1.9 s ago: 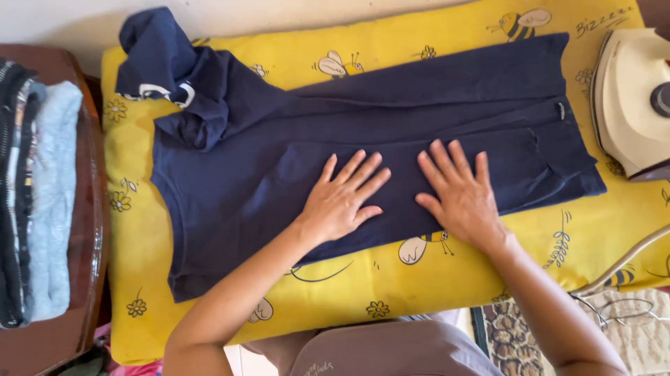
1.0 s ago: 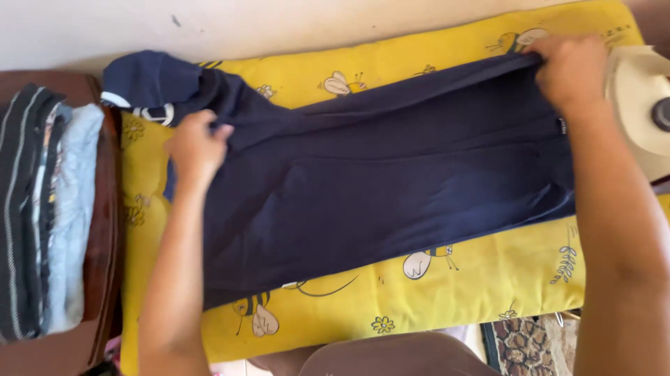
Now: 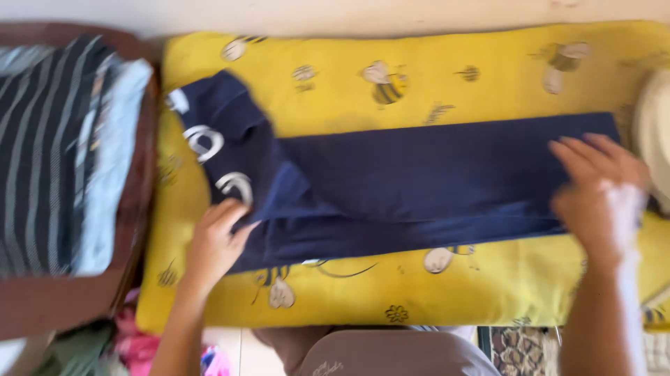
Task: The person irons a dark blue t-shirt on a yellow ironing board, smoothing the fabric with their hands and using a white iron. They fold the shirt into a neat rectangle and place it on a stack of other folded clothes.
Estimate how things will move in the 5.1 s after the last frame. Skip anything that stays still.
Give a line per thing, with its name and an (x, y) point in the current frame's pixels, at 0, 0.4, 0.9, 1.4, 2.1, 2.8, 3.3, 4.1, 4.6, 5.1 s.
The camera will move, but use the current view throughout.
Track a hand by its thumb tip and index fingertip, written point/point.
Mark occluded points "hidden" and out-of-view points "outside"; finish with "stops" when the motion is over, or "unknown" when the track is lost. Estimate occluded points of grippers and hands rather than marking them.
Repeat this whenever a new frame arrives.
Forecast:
dark blue t-shirt: (403, 190) (383, 197) (391, 193) (405, 183) (406, 189) (407, 191) (408, 191) (409, 191) (420, 185) (400, 196)
left hand: (256, 222)/(251, 208) (223, 187)/(216, 177) (207, 146)/(200, 129) (190, 129)/(193, 122) (307, 265)/(320, 232) (325, 221)/(323, 218) (307, 229)/(325, 221) (232, 165)/(226, 142) (218, 144)/(216, 136) (202, 145)/(212, 137)
right hand: (563, 190)/(550, 153) (271, 177)/(263, 151) (292, 163)/(285, 152) (353, 231)/(330, 211) (622, 211)/(600, 185) (637, 206)/(621, 193) (624, 204)/(639, 203) (535, 131)/(566, 111) (342, 188)/(337, 151) (253, 280)/(245, 243)

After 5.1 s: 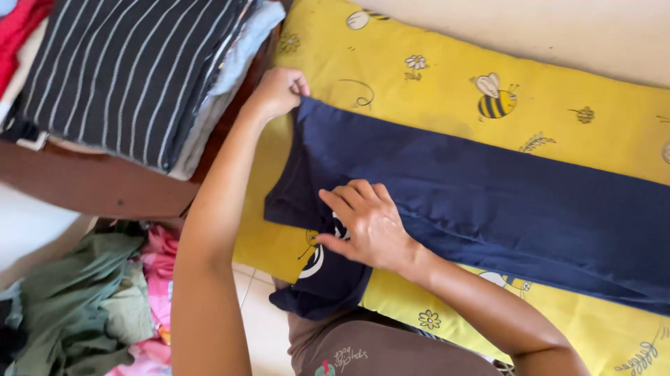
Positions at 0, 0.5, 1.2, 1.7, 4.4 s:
dark blue t-shirt: (487, 209) (490, 205) (503, 216) (503, 223) (494, 211)
left hand: (296, 102)/(308, 97) (294, 173)/(279, 175) (270, 275)/(257, 280) (288, 311)/(279, 285) (323, 166)/(322, 158)
right hand: (321, 238)/(323, 202) (379, 193)/(379, 169) (395, 195)/(389, 166) (384, 229)/(379, 212) outside

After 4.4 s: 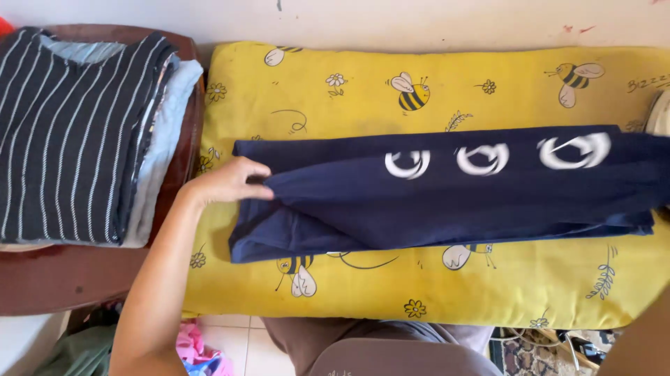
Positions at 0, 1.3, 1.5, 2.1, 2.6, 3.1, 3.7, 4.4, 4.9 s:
dark blue t-shirt: (440, 193) (439, 196) (442, 194) (419, 200) (451, 189) (340, 199) stops
left hand: (272, 197)/(271, 190) (259, 162)/(253, 165) (278, 158)/(275, 154) (445, 185)/(443, 134) (480, 168)/(477, 144) (275, 192)/(255, 170) (267, 183)/(251, 192) (258, 152)/(246, 160) (274, 234)/(254, 250)
right hand: (658, 164)/(663, 144) (481, 191)/(497, 156) (509, 185)/(533, 150) (595, 188)/(651, 178) (637, 157)/(656, 114) (372, 143)/(369, 121) (401, 137)/(405, 138) (398, 140)/(410, 142) (370, 210)/(358, 175)

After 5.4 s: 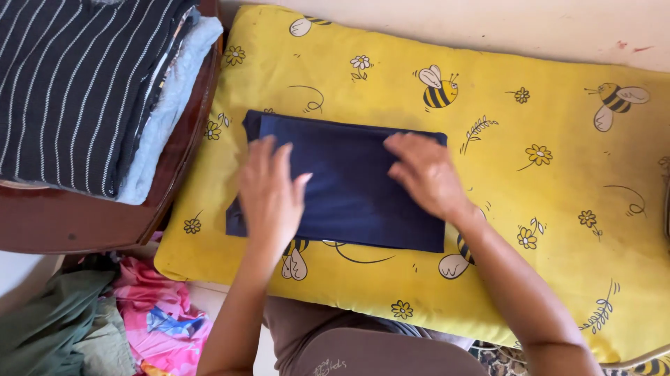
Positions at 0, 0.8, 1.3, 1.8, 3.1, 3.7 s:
dark blue t-shirt: (343, 182) (346, 180) (345, 180) (343, 179) (445, 134) (443, 131)
left hand: (305, 176)/(285, 149) (304, 118)/(293, 116) (288, 155)/(255, 138) (270, 206)/(244, 205) (389, 196)/(379, 164) (501, 155)/(503, 127)
right hand: (396, 165)/(393, 143) (409, 133)/(419, 127) (406, 124)/(421, 101) (309, 130)/(309, 111) (492, 199)/(494, 201) (506, 192)/(502, 206)

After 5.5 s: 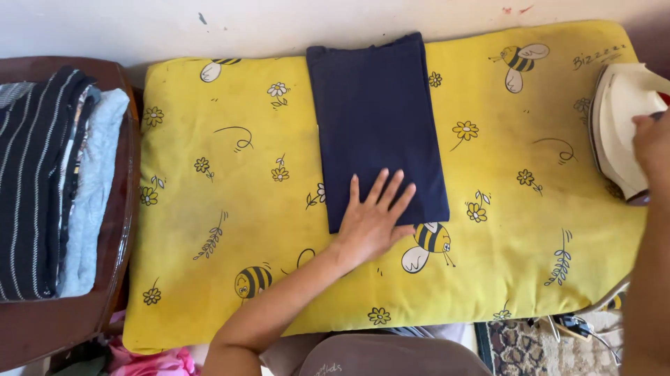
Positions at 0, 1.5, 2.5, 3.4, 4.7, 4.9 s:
dark blue t-shirt: (379, 134) (379, 134) (515, 105) (373, 166) stops
white and purple iron: (630, 127) (411, 140) (501, 129) (501, 129) (350, 78) (378, 68)
left hand: (416, 227)/(412, 185) (401, 233)/(414, 203) (426, 243)/(422, 226) (339, 253)/(317, 205) (414, 294)/(422, 238) (412, 295)/(420, 241)
right hand: (631, 113)/(641, 102) (422, 116)/(444, 102) (460, 58)/(483, 37) (432, 230)/(433, 184) (326, 74)/(370, 52) (358, 49)/(408, 33)

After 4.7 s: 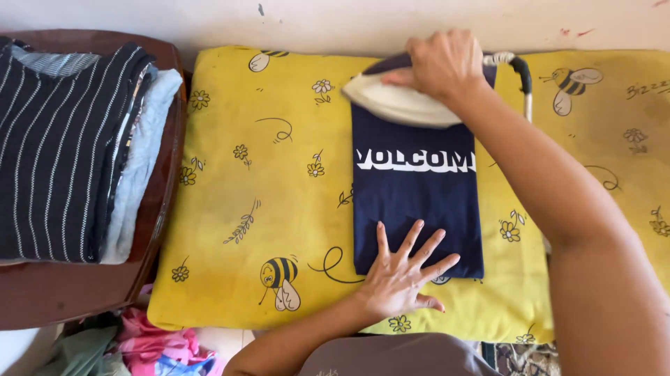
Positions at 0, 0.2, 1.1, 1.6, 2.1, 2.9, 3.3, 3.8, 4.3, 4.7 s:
white and purple iron: (421, 92) (443, 84) (462, 215) (557, 193) (557, 193) (557, 193) (539, 186) (410, 225) (455, 210) (517, 281)
left hand: (442, 313)/(457, 258) (440, 313)/(455, 260) (361, 272)/(349, 229) (355, 262)/(354, 238) (360, 255)/(360, 242) (355, 267)/(345, 244) (353, 264)/(339, 238) (333, 261)/(315, 234) (330, 272)/(318, 249) (350, 266)/(347, 267)
right hand: (380, 83)/(426, 66) (413, 62)/(465, 51) (438, 209)/(489, 199) (435, 227)/(446, 211) (381, 242)/(378, 243) (453, 243)/(488, 230) (533, 160)/(565, 156) (381, 233)/(405, 208) (438, 210)/(468, 193) (500, 287)/(522, 270)

